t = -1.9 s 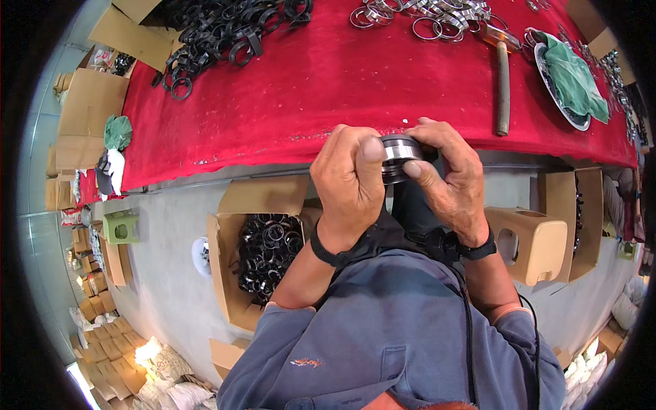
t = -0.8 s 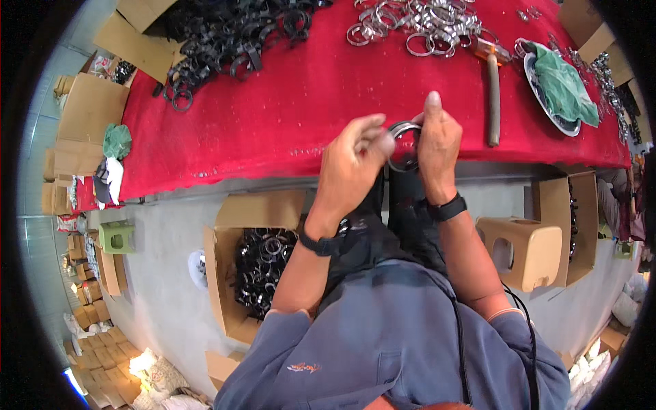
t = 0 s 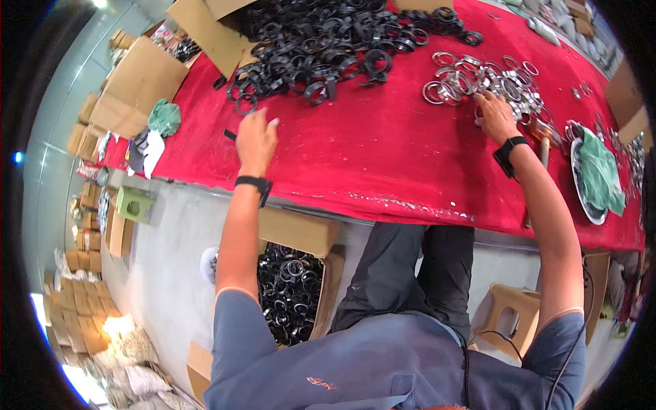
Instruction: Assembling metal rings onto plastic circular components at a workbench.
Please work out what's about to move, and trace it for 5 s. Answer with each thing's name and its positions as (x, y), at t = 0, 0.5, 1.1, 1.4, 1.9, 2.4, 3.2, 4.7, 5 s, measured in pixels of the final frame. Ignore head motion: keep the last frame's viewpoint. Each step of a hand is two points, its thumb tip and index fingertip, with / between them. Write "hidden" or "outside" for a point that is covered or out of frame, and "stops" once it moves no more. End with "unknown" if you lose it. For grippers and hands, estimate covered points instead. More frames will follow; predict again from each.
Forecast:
black plastic ring with tab: (319, 92) (320, 90) (399, 155) (390, 153) (396, 158) (436, 207) (446, 231) (457, 233) (461, 237)
shiny metal ring: (489, 127) (487, 131) (485, 181) (483, 191) (477, 211) (488, 229) (473, 243) (463, 235) (463, 234)
black plastic ring with tab: hidden hidden (416, 96) (405, 90) (400, 86) stops
left hand: (275, 121)/(264, 109) (317, 92)/(307, 91) (400, 169)/(404, 137) (391, 171)/(389, 131) (401, 177)/(390, 131) (412, 200)/(434, 162) (443, 248)/(443, 189) (454, 257)/(464, 210) (462, 251)/(462, 221)
right hand: (480, 118)/(478, 96) (515, 128)/(489, 108) (504, 181)/(491, 154) (504, 193)/(489, 167) (508, 205)/(478, 181) (523, 236)/(493, 187) (488, 254)/(477, 212) (467, 236)/(470, 211) (498, 209)/(479, 227)

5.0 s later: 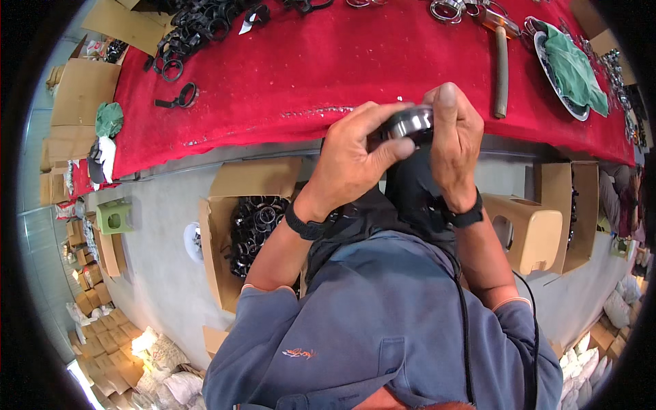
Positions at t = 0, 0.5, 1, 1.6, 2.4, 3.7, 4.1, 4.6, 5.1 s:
black plastic ring with tab: (407, 125) (411, 119) (410, 113) (208, 67) (186, 88) stops
shiny metal ring: (412, 124) (411, 109) (410, 106) (211, 64) (190, 88) stops
shiny metal ring: hidden hidden hidden hidden outside (391, 81) (389, 76) (412, 94) (445, 97)
shiny metal ring: hidden hidden hidden hidden outside (394, 81) (438, 65) (428, 41) (428, 41)
left hand: (413, 142)/(408, 110) (396, 90)/(383, 117) (393, 82)/(387, 109) (213, 67)/(204, 60) (269, 19)/(260, 18) (406, 107)/(378, 58) (373, 74)/(384, 75) (408, 103)/(410, 105) (274, 41)/(269, 28)
right hand: (446, 84)/(432, 115) (441, 66)/(423, 100) (440, 58)/(426, 96) (419, 53)/(414, 65) outside (402, 88)/(406, 94) (455, 58)/(443, 65) (410, 122)/(411, 61) (473, 112)/(443, 73)

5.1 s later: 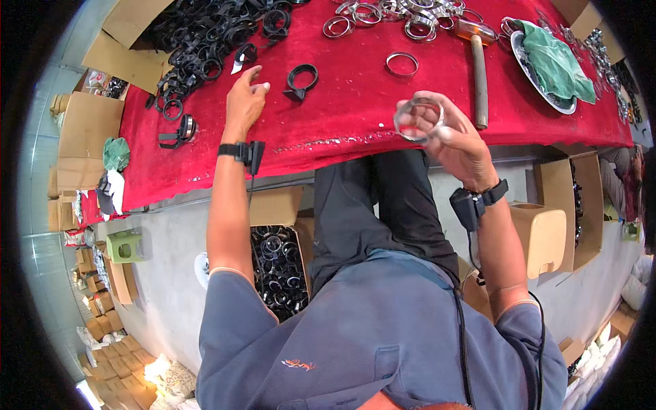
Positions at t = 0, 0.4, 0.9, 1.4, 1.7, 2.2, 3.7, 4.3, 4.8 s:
black plastic ring with tab: (302, 79) (302, 79) (303, 78) (344, 105) (348, 143) (364, 153) (383, 155) (382, 167) (371, 144)
shiny metal ring: (418, 119) (413, 101) (409, 98) (429, 124) (418, 139) (398, 151) (386, 159) (381, 169) (367, 148)
left hand: (262, 80)/(256, 67) (276, 71)/(280, 63) (322, 83)/(297, 73) (344, 132)/(341, 75) (352, 177)/(345, 106) (379, 197)/(364, 113) (387, 173)/(383, 137) (386, 134)/(374, 153) (391, 115)/(376, 144)
right hand: (444, 130)/(415, 94) (424, 128)/(429, 80) (411, 114)/(407, 80) (461, 141)/(422, 84) (457, 161)/(415, 94) (406, 187)/(408, 115) (412, 130)/(415, 123) (406, 107)/(416, 142) (426, 81)/(413, 120)

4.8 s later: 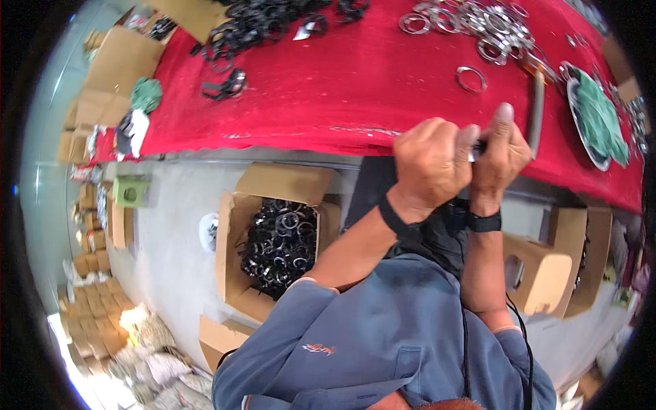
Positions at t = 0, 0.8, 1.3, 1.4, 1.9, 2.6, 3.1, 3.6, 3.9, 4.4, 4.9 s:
black plastic ring with tab: (478, 150) (262, 58) hidden hidden hidden (256, 76) stops
shiny metal ring: (476, 152) hidden hidden hidden hidden (257, 77) stops
shiny metal ring: (472, 79) (472, 79) (475, 99) (476, 101) (486, 117) (486, 115) (517, 164) (506, 186) (493, 177) (470, 173) (467, 174)
black plastic ring with tab: (315, 25) (315, 25) (320, 29) (318, 35) (318, 43) (417, 97) (432, 140) (436, 163) (443, 164) (452, 172) (450, 174)
left hand: (473, 126)/(450, 148) (274, 61)/(263, 49) (332, 23)/(321, 9) (331, 27)/(320, 10) (328, 37)/(306, 31) (404, 98)/(412, 74) (412, 140)/(416, 95) (424, 178)/(422, 116) (442, 197)/(438, 118) (440, 206)/(455, 142) (433, 201)/(458, 149)
right hand: (507, 105)/(482, 135) (476, 91)/(488, 73) (474, 114)/(479, 75) (475, 121)/(481, 79) (504, 122)/(492, 92) (484, 127)/(482, 95) (546, 191)/(530, 122) (521, 225)/(529, 156) (502, 209)/(499, 136) (454, 206)/(476, 145) (455, 207)/(474, 145)

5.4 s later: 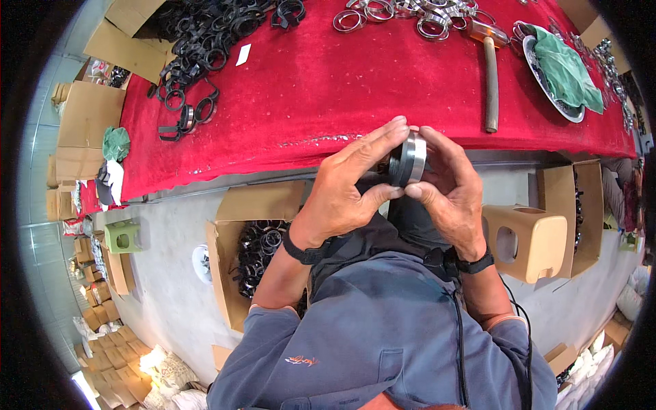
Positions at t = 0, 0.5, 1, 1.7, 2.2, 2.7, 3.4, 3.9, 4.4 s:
shiny metal ring: (416, 160) (412, 172) (427, 165) (421, 117) (445, 134) (452, 131) (410, 102) (407, 107) (432, 125)
black plastic ring with tab: (403, 161) (408, 168) (427, 167) (421, 123) (444, 135) (449, 132) (408, 102) (405, 106) (430, 125)
left hand: (397, 191)/(407, 135) (407, 197)/(403, 156) (417, 136)/(403, 154) (416, 91)/(404, 113) (435, 156)/(432, 125) (438, 146)/(436, 122) (378, 108)/(394, 110) (374, 113)/(391, 113) (426, 149)/(412, 124)
right hand: (406, 192)/(421, 129) (434, 126)/(430, 144) (440, 119)/(442, 150) (442, 79)/(427, 111) (476, 93)/(457, 123) (479, 93)/(463, 118) (477, 103)/(444, 125) (461, 89)/(419, 101) (479, 95)/(437, 110)

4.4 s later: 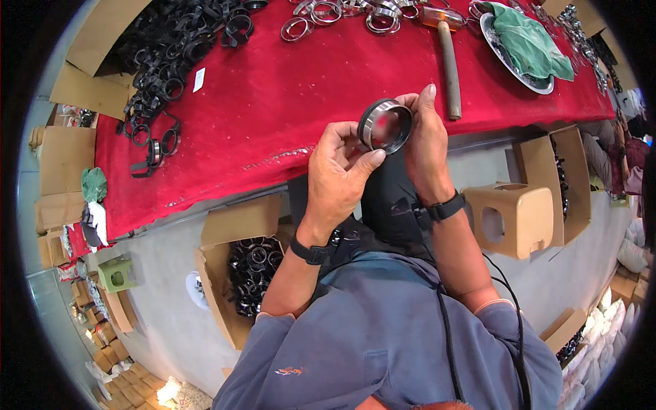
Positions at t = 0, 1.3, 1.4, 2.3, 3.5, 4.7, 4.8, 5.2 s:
shiny metal ring: (386, 126) (302, 98) (274, 94) hidden (198, 115) stops
black plastic ring with tab: (384, 126) (302, 103) (275, 99) hidden (197, 114) stops
black plastic ring with tab: (239, 29) (239, 29) (239, 29) (245, 26) (240, 115) (276, 164) (278, 165) (287, 169)
shiny metal ring: (295, 30) (295, 30) (295, 30) (295, 30) (295, 30) (341, 90) (342, 94) (358, 147)
left hand: (384, 151)/(367, 128) (303, 125)/(282, 113) (282, 118)/(261, 107) (255, 28)/(233, 25) (229, 121)/(238, 103) (259, 172)/(267, 134) (257, 174)/(266, 134) (255, 186)/(270, 129)
right hand: (435, 85)/(393, 107) (416, 91)/(383, 105) (416, 93)/(386, 105) (390, 104)/(394, 118) (320, 47)/(298, 35) (351, 95)/(330, 66) (356, 87)/(328, 66) (415, 145)/(348, 89)

